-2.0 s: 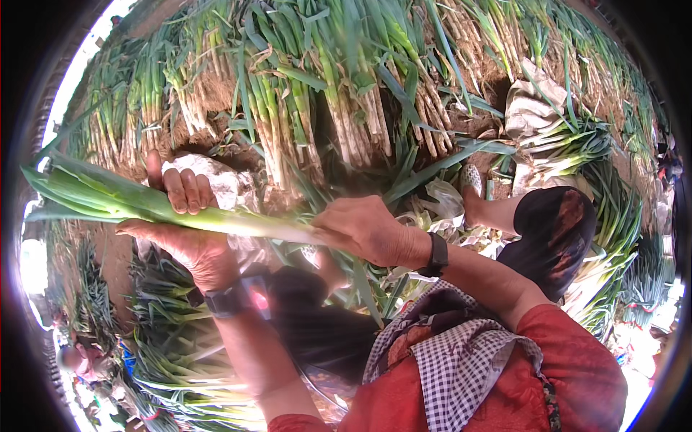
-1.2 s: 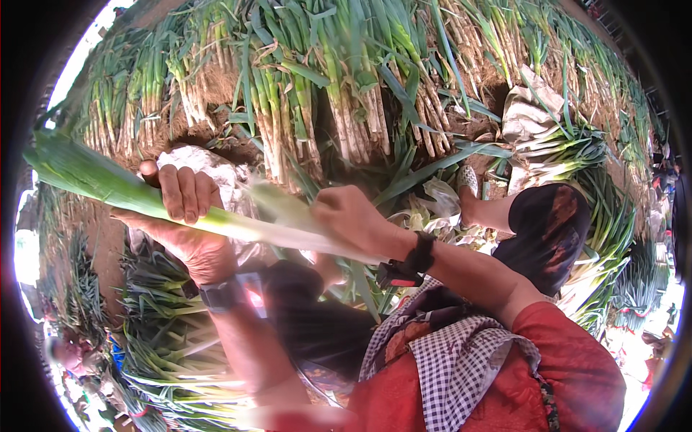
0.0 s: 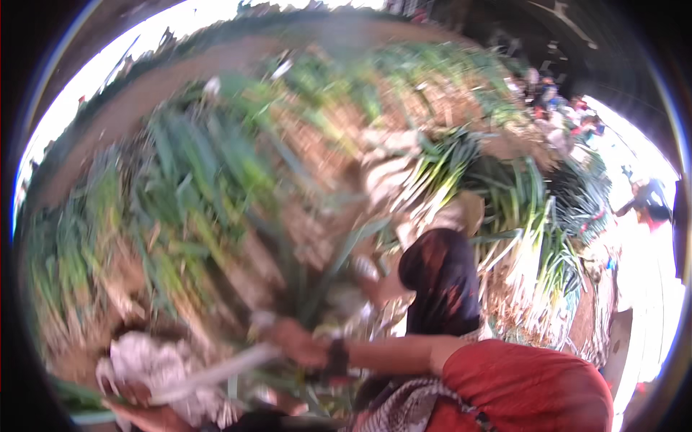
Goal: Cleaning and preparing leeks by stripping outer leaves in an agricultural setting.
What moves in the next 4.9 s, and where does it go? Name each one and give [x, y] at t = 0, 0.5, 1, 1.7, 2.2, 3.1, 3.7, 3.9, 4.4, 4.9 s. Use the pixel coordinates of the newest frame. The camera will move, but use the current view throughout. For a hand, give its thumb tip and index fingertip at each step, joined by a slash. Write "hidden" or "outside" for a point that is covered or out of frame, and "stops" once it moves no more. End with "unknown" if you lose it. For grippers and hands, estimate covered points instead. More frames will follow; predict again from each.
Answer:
thick leek with long white stalk: [178, 390] [161, 399] [165, 395] [160, 391] [166, 394] outside hidden hidden hidden hidden
pale leek outer sheath: [263, 323] [331, 277] stops
left hand: [102, 398]/[104, 378] [112, 428]/[105, 399] [111, 405]/[116, 385] [113, 380]/[117, 367] [105, 400]/[112, 391] outside [152, 377]/[152, 355] [154, 379]/[160, 366] [192, 394]/[191, 390] [170, 392]/[175, 383]
right hand: [269, 339]/[262, 334] [325, 291]/[326, 286] [257, 356]/[255, 344] [278, 391]/[270, 377] [330, 352]/[319, 345] [329, 314]/[323, 303] [263, 307]/[267, 308] [260, 299]/[264, 301] [226, 305]/[231, 304] [245, 312]/[256, 317]

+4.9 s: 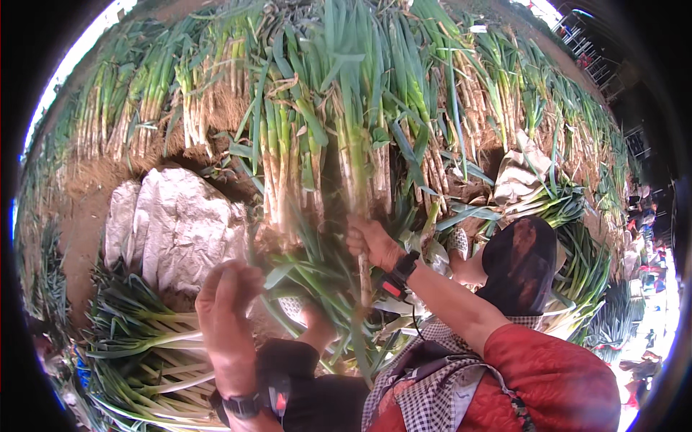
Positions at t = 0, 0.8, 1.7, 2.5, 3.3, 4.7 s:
leek with long curved leaves: [355, 162] [335, 164] [327, 142] [337, 158] [319, 210] [333, 221]
left hand: [227, 272]/[239, 262] [341, 203]/[327, 196] [370, 200]/[364, 206] [340, 183]/[337, 182] [313, 201]/[317, 176] [339, 221]/[335, 184]
right hand: [351, 218]/[358, 229] [356, 319]/[363, 323] [383, 270]/[384, 267] [392, 258]/[397, 251] [371, 260]/[380, 223] [386, 260]/[382, 247]

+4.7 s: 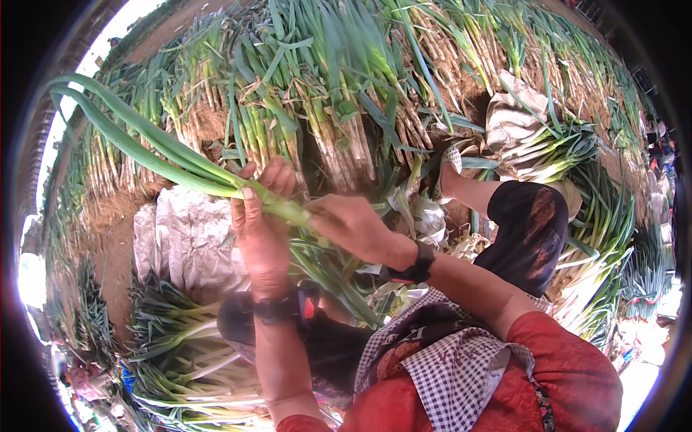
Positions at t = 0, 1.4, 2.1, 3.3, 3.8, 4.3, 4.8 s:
leek with long curved leaves: [254, 193] [221, 222] [223, 219] [206, 231] [190, 258] [197, 229] [186, 243]
long dark green leek leaf: hidden [317, 213] [301, 223] stops
left hand: [245, 192]/[253, 165] [181, 221]/[194, 177] [184, 224]/[198, 192] [175, 216]/[167, 192] [130, 270]/[142, 229] [156, 236]/[167, 204] [138, 256]/[138, 213]
right hand: [318, 219]/[314, 208] [371, 207]/[375, 203] [318, 257]/[320, 243] [390, 281]/[381, 277] [366, 227]/[364, 224] [303, 251]/[304, 241] [418, 235]/[419, 230]

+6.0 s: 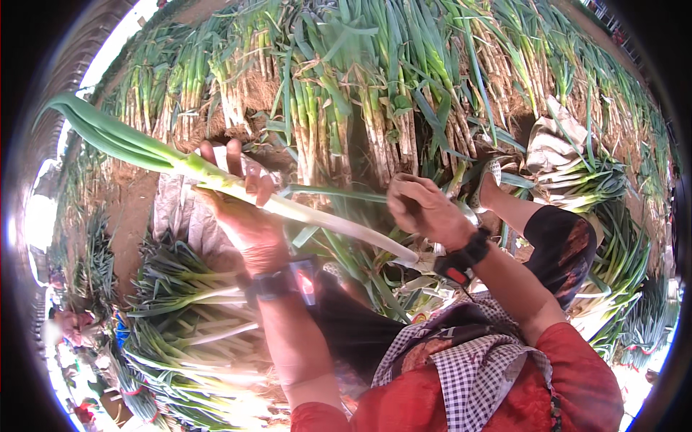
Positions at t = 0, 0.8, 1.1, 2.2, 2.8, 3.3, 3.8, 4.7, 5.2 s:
leek with long curved leaves: [238, 188] [352, 84] [427, 51] hidden hidden hidden hidden hidden hidden
slender leek with short leaves: hidden hidden hidden hidden [377, 115] [391, 127] [332, 103] [321, 107] [359, 115]
left hand: [195, 187]/[207, 147] [396, 112]/[375, 91] [462, 59]/[437, 39] [345, 165]/[344, 161] [352, 176]/[355, 174] [364, 170]/[359, 171] [317, 121]/[322, 113] [298, 121]/[288, 117] [326, 113]/[309, 110]
right hand: [404, 186]/[402, 198] [419, 249]/[422, 240] [433, 228]/[438, 223] [470, 136]/[470, 138] [387, 142]/[387, 138] [393, 176]/[387, 181] [400, 241]/[398, 253] [388, 236]/[395, 237] [398, 221]/[403, 209]

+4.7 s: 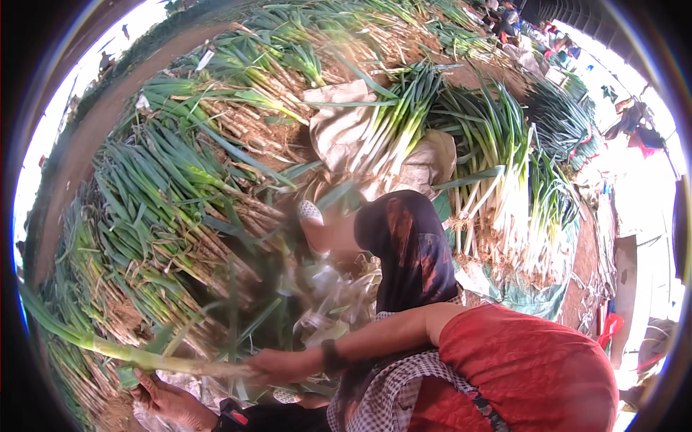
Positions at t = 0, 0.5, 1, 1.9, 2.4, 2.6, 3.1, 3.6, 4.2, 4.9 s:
slender leek with short leaves: [141, 357] [167, 322] [166, 303] [161, 315] [150, 310] [156, 290] [161, 324] [162, 409] [160, 429] [133, 383]
left hand: [143, 373]/[138, 373] [151, 345]/[145, 347] [176, 335]/[167, 329] [180, 320]/[169, 321] [174, 327]/[171, 331] [207, 336]/[205, 338] [165, 337]/[174, 318] [141, 403]/[145, 386] [154, 422]/[149, 405] [156, 365]/[165, 346]
right hand: [252, 384]/[259, 376] [253, 361]/[248, 349] [258, 352]/[246, 341] [265, 348]/[254, 333] [265, 353]/[255, 348] [256, 351]/[250, 346] [251, 348]/[249, 358] [271, 379]/[260, 376] [217, 376]/[212, 372] [257, 361]/[261, 363]

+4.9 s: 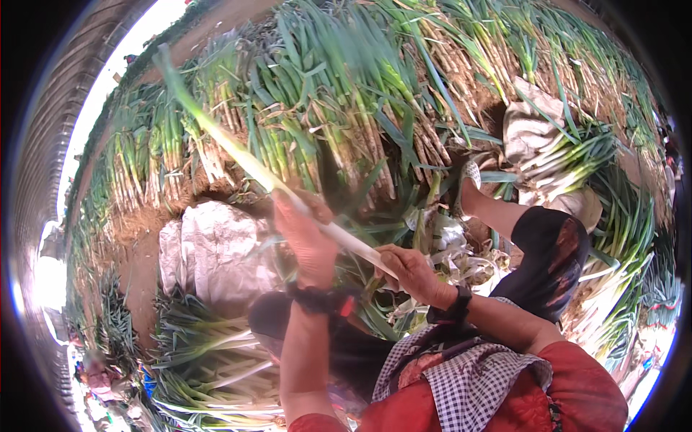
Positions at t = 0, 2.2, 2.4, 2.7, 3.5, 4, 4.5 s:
slender leek with short leaves: [276, 186] [551, 154] [543, 146] hidden hidden hidden hidden
leek with dirty brown stalk: hidden hidden [318, 180] [303, 190] [356, 182] [378, 202] [363, 218]
left hand: [277, 192]/[299, 182] [320, 230]/[320, 225] [326, 200]/[323, 196] [322, 219]/[316, 218] [367, 204]/[370, 210] [364, 219]/[372, 216] [328, 204]/[323, 184]
right hand: [381, 259]/[377, 263] [518, 164]/[519, 165] [464, 163]/[463, 160] [391, 219]/[387, 220] [413, 206]/[406, 210] [446, 257]/[444, 265] [482, 301]/[455, 296]

